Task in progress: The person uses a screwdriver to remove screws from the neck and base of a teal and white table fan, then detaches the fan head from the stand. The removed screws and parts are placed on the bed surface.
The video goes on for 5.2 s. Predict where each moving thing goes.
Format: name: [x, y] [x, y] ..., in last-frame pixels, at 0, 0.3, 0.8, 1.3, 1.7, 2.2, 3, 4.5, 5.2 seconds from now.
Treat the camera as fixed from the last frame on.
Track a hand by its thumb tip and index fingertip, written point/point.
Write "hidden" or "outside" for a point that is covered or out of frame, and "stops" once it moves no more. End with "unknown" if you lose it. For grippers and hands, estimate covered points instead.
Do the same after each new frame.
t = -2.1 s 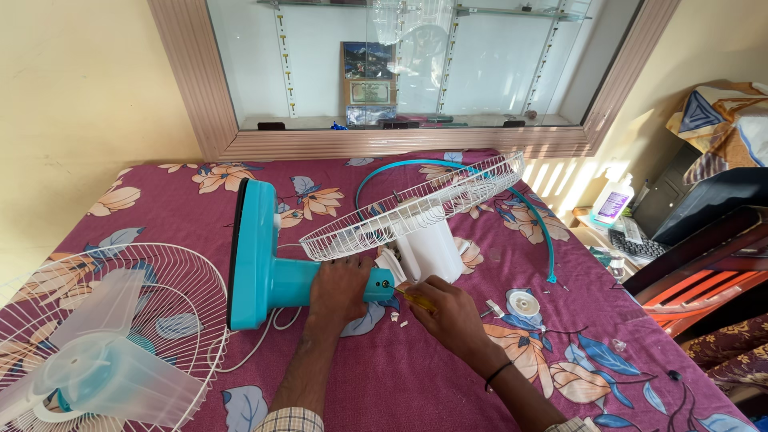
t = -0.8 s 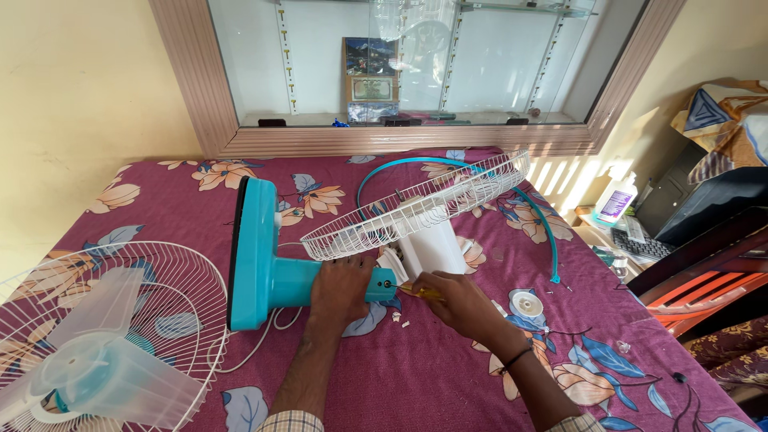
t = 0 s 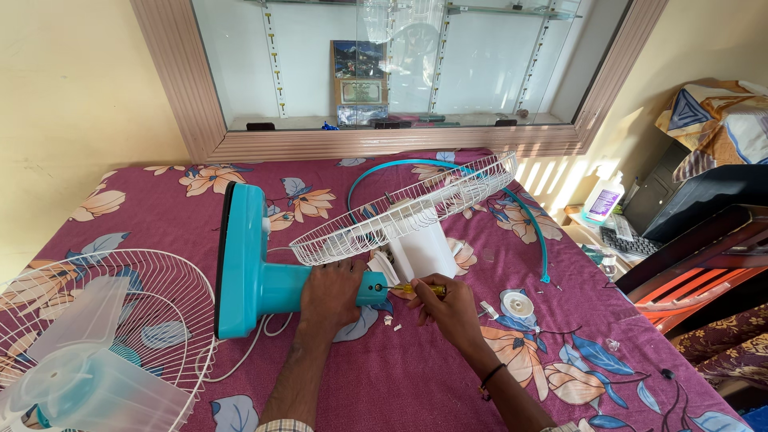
right hand: [416, 282]/[412, 288] [408, 281]/[409, 290] [401, 285]/[401, 284] [413, 301]/[398, 288] [424, 287]/[418, 286] [419, 283]/[413, 290] [398, 290]/[403, 292] [414, 283]/[413, 289] [400, 286]/[404, 282]

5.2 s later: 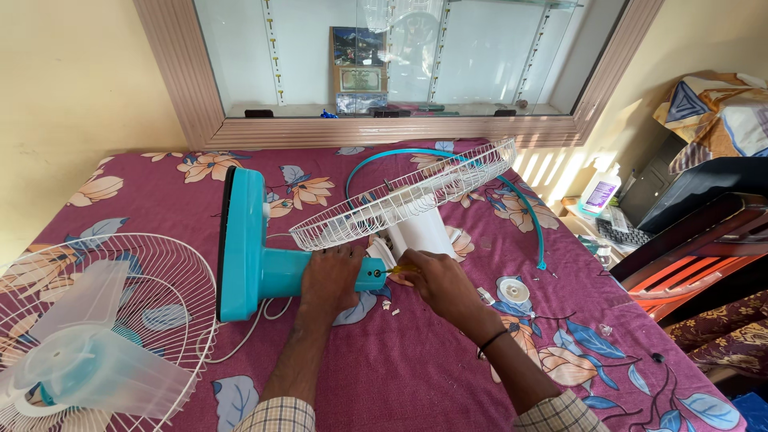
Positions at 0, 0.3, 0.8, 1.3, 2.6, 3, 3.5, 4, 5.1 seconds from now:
right hand: [398, 269]/[402, 265] [405, 281]/[389, 276] [415, 283]/[406, 270] [410, 270]/[409, 280] [406, 282]/[397, 270] [419, 262]/[423, 268] [408, 264]/[411, 270] [409, 264]/[410, 270] [392, 276]/[399, 272]

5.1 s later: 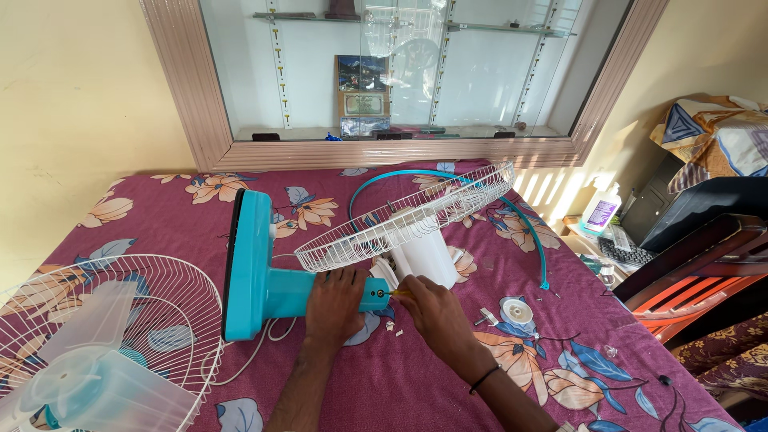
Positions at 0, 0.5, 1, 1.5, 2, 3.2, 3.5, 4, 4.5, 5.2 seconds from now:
right hand: [396, 297]/[403, 293] [415, 304]/[409, 297] [423, 295]/[419, 295] [422, 294]/[419, 294] [419, 296]/[417, 296] [402, 309]/[403, 295] [416, 294]/[417, 294] [425, 294]/[420, 298] [421, 295]/[417, 302] [417, 294]/[416, 299]

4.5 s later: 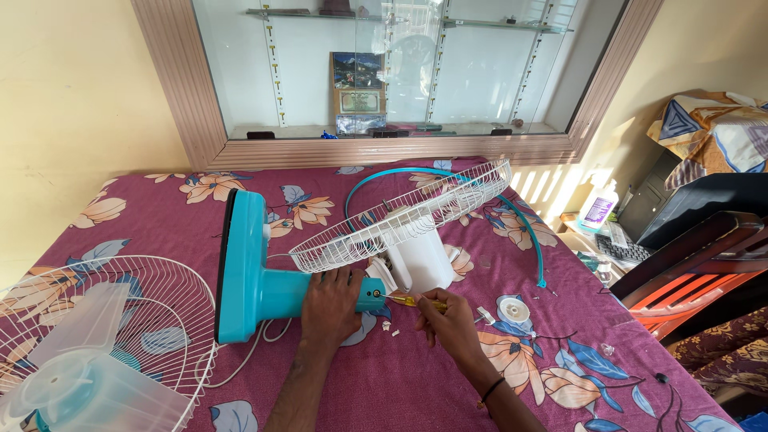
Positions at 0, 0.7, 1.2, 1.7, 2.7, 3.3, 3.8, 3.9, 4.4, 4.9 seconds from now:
yellow-handled screwdriver: [412, 301] [411, 299] [409, 298] [395, 297] [413, 299] [410, 299] [395, 297] [391, 296] [412, 298] [412, 301]
right hand: [418, 297]/[413, 304] [413, 296]/[413, 301] [406, 299]/[412, 294] [410, 308]/[392, 303] [421, 294]/[413, 300] [412, 294]/[413, 301] [404, 301]/[394, 298] [408, 309]/[390, 303] [412, 303]/[413, 295] [415, 296]/[412, 302]

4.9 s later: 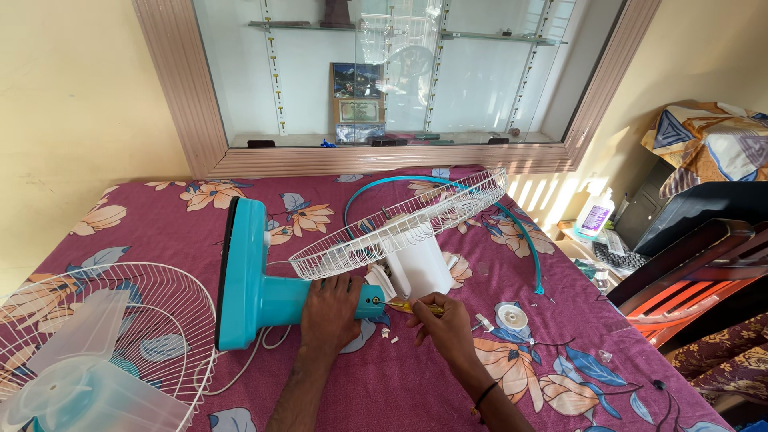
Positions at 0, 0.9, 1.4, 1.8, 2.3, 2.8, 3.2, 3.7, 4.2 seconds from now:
yellow-handled screwdriver: [410, 307] [385, 302] [412, 301] [409, 306] [410, 306] [404, 301] [397, 303] [409, 305] [408, 309]
right hand: [414, 302]/[410, 308] [402, 315]/[390, 310] [419, 297]/[414, 298] [415, 299]/[409, 308] [417, 298]/[411, 304] [396, 300]/[401, 300] [407, 316]/[389, 309] [417, 308]/[414, 303] [412, 307]/[408, 310]

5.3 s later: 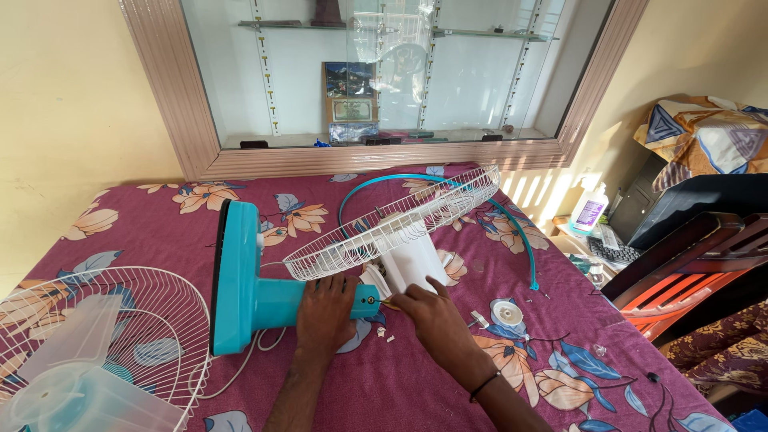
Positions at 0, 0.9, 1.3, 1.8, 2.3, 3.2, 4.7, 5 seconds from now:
yellow-handled screwdriver: [394, 305] [404, 309] [403, 307] [388, 302] [403, 305] [402, 311] [410, 301] [402, 310]
right hand: [414, 308]/[391, 301] [409, 307]/[406, 311] [406, 305]/[404, 310] [398, 305]/[385, 303] [407, 313]/[395, 300] [410, 308]/[405, 325] [409, 308]/[409, 293] [407, 311]/[406, 314]

